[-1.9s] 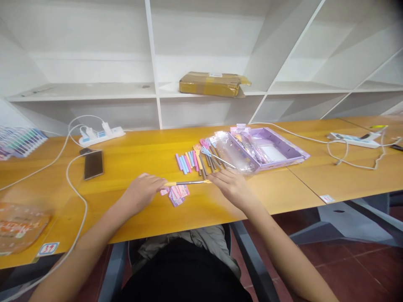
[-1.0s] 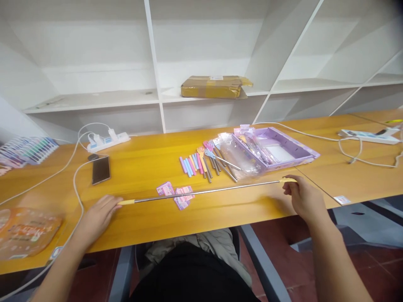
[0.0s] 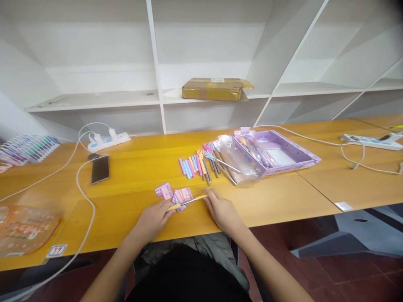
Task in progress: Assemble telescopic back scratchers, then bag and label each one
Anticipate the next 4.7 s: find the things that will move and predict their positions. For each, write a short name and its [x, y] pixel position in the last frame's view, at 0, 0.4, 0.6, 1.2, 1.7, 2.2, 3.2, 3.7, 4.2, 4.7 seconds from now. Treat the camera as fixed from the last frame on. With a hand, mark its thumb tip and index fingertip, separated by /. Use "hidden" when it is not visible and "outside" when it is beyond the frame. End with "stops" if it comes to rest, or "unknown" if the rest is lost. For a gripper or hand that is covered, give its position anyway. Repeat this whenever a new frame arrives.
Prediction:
yellow telescopic back scratcher: [188, 202] [187, 203] [188, 203] [205, 198] [209, 196] [185, 195] [185, 199] [208, 196] [215, 193] [185, 185]
left hand: [173, 211]/[173, 210] [171, 209]/[171, 210] [170, 209]/[169, 211] [110, 208]/[108, 215] [121, 210]/[119, 215] [157, 205]/[157, 210] [164, 206]/[164, 203] [118, 211]/[119, 211] [126, 213]/[130, 209] [166, 201]/[172, 197]
right hand: [205, 199]/[203, 193] [204, 201]/[201, 200] [205, 201]/[201, 200] [294, 188]/[287, 185] [295, 183]/[290, 182] [214, 191]/[209, 190] [207, 191]/[212, 202] [298, 183]/[300, 194] [293, 183]/[295, 178] [198, 188]/[196, 169]

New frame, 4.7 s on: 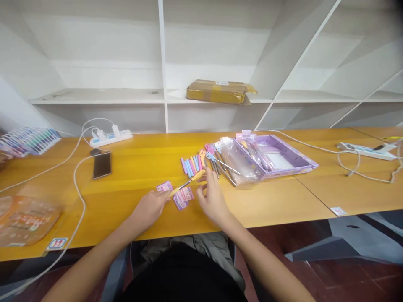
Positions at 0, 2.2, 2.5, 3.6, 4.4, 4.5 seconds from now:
yellow telescopic back scratcher: [187, 183] [193, 168] [186, 158] [214, 152] [192, 168] [191, 169]
clear plastic bag: hidden [239, 161] [239, 159] [170, 186] [148, 166] [152, 168]
left hand: [168, 197]/[173, 194] [177, 179]/[179, 181] [178, 179]/[182, 176] [175, 171]/[176, 173] [152, 158]/[159, 160] [155, 159]/[161, 162]
right hand: [200, 186]/[199, 167] [241, 159]/[244, 160] [245, 147]/[242, 146] [212, 153]/[206, 155] [193, 171]/[190, 172] [193, 171]/[189, 172]

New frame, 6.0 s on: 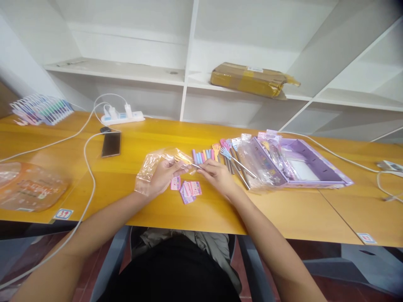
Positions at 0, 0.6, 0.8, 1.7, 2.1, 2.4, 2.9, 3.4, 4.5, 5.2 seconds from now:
yellow telescopic back scratcher: [195, 166] [178, 161] [175, 157] [172, 158] [170, 154] [171, 154] [175, 152] [176, 152] [179, 152] [197, 194]
clear plastic bag: [157, 164] [155, 154] [150, 145] [159, 150] [168, 152] [169, 151] [172, 148] [173, 148] [176, 146] [198, 194]
left hand: [184, 161]/[184, 162] [183, 160]/[184, 163] [177, 154]/[179, 157] [185, 162]/[186, 164] [189, 167]/[190, 169] [189, 166]/[189, 168] [193, 175]/[189, 175] [196, 181]/[192, 173] [196, 179]/[195, 172] [193, 176]/[192, 175]
right hand: [200, 171]/[195, 167] [198, 172]/[197, 176] [200, 170]/[197, 168] [198, 175]/[202, 171] [193, 185]/[195, 166] [198, 177]/[196, 174] [194, 179]/[195, 179] [194, 175]/[195, 174] [197, 171]/[203, 182] [197, 187]/[198, 189]

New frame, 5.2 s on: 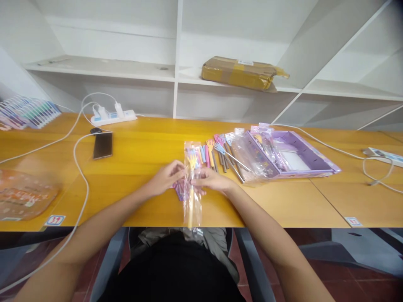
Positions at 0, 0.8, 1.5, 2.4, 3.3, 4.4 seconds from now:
yellow telescopic back scratcher: [191, 191] [178, 214] [176, 223] [175, 227] stops
clear plastic bag: [192, 191] [179, 212] [177, 219] stops
pink label card: hidden hidden [193, 184] [185, 181] [188, 169] [186, 168]
left hand: [186, 173]/[185, 173] [177, 160]/[172, 168] [179, 162]/[174, 174] [180, 162]/[175, 178] [183, 165]/[179, 174] [187, 178]/[187, 169]
right hand: [191, 184]/[192, 186] [188, 191]/[186, 178] [189, 179]/[193, 176] [190, 181]/[190, 180] [197, 169]/[194, 170] [192, 170]/[193, 166]

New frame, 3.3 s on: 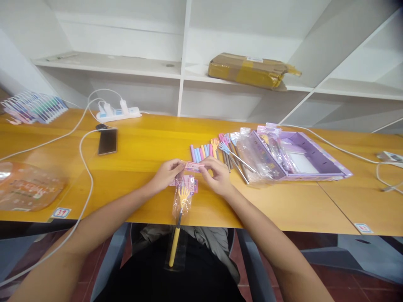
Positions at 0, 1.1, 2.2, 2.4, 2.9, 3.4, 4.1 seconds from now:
pink label card: [192, 167] [190, 166] [184, 175] [184, 177] [188, 177] [185, 176] [190, 178]
left hand: [187, 164]/[183, 172] [191, 176]/[191, 168] [185, 162]/[186, 168] [185, 163]/[186, 168] [189, 169]/[189, 172] [192, 183]/[189, 180] [194, 197]/[194, 186]
right hand: [201, 168]/[198, 168] [197, 168]/[197, 164] [195, 176]/[189, 173] [193, 179]/[186, 172] [197, 168]/[196, 169] [192, 180]/[192, 181] [195, 180]/[193, 169]

